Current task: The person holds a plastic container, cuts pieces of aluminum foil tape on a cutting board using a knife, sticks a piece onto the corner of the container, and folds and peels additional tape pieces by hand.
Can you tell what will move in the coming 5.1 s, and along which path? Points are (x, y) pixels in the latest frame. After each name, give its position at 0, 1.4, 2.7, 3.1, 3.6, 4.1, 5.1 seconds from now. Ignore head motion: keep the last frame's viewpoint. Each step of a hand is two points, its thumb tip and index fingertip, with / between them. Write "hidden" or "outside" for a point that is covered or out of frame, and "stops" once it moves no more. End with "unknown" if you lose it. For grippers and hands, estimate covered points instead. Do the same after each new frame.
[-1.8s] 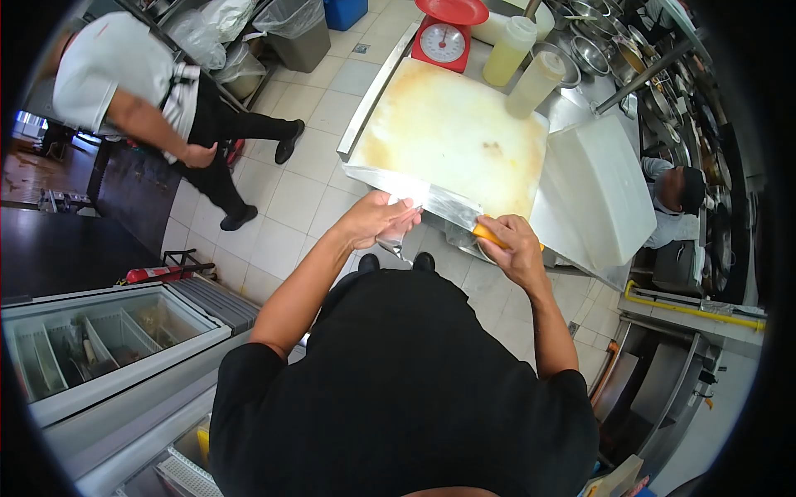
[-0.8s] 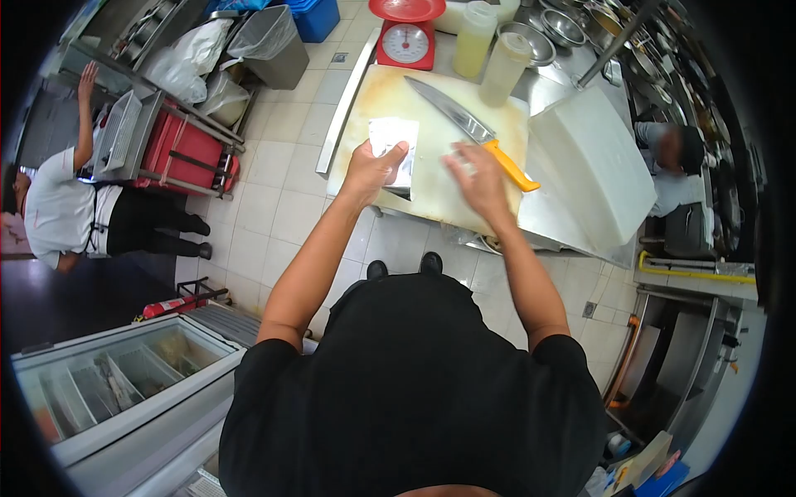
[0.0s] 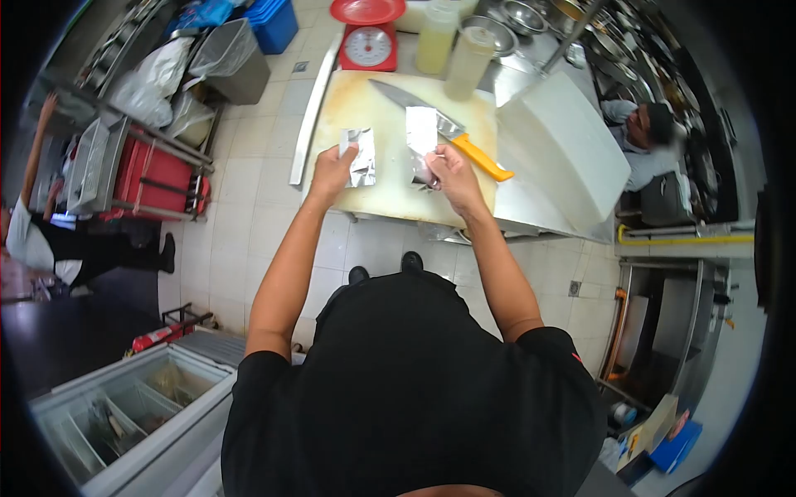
foil tape piece: (423, 144) (424, 168) (386, 220) (397, 235) (403, 228) (400, 226) (400, 239)
left hand: (354, 147)/(360, 152) (400, 210)/(397, 215) (394, 194)/(394, 188) (391, 199)/(397, 196) (395, 217)/(401, 195) (393, 212)/(391, 198) (392, 227)/(390, 199)
right hand: (428, 157)/(424, 157) (430, 164)/(430, 159) (409, 253)/(411, 245) (405, 241)/(407, 229) (406, 224)/(416, 210) (410, 219)/(411, 218) (404, 216)/(399, 199)

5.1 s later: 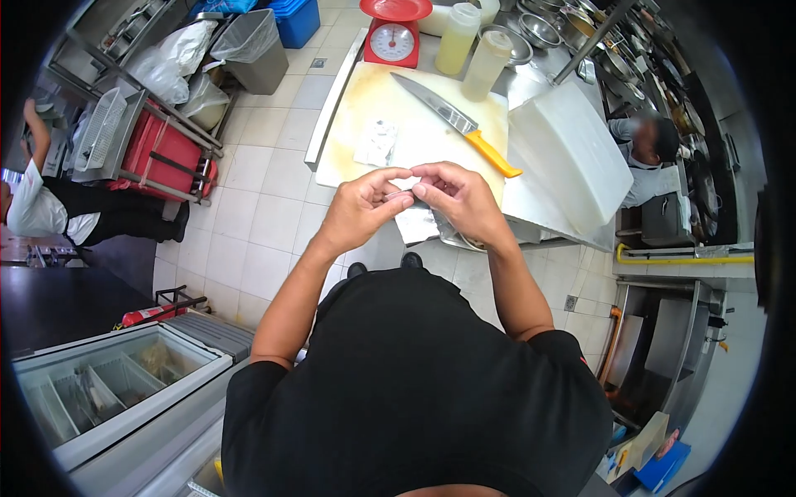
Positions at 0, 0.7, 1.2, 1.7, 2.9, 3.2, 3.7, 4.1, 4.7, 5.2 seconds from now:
foil tape piece: (414, 212) (411, 170) (424, 155) (430, 162) (433, 143) (429, 153) (437, 151) (424, 176) (404, 179) (397, 166)
left hand: (408, 199)/(407, 174) (419, 185)/(412, 180) (417, 175)/(394, 152) (425, 191)/(414, 187) (405, 146)/(419, 162) (391, 143)/(408, 165) (411, 150)/(416, 168) (405, 174)/(400, 180) (391, 167)/(396, 179) (381, 167)/(368, 157)
right hand: (420, 190)/(416, 175) (438, 158)/(438, 162) (455, 149)/(456, 157) (452, 149)/(452, 154) (464, 133)/(462, 138) (459, 145)/(457, 149) (470, 149)/(465, 155) (456, 166)/(457, 153) (419, 184)/(415, 183) (412, 177)/(414, 176)

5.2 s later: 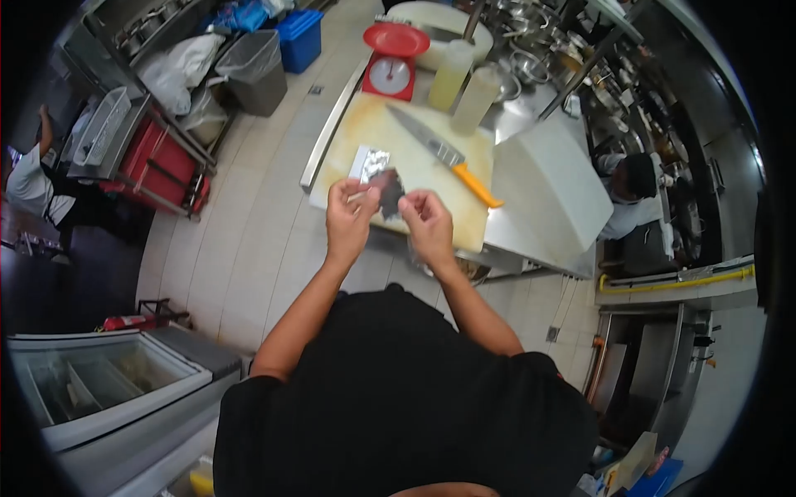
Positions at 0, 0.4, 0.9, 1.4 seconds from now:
foil tape piece: (388, 193) (373, 203) (384, 204) (391, 199)
left hand: (373, 192)/(361, 183) (391, 206)/(370, 184) (381, 208)/(375, 200) (381, 208)/(376, 204)
right hand: (401, 204)/(403, 202) (385, 227)/(388, 210) (397, 224)/(395, 214) (404, 210)/(402, 206)

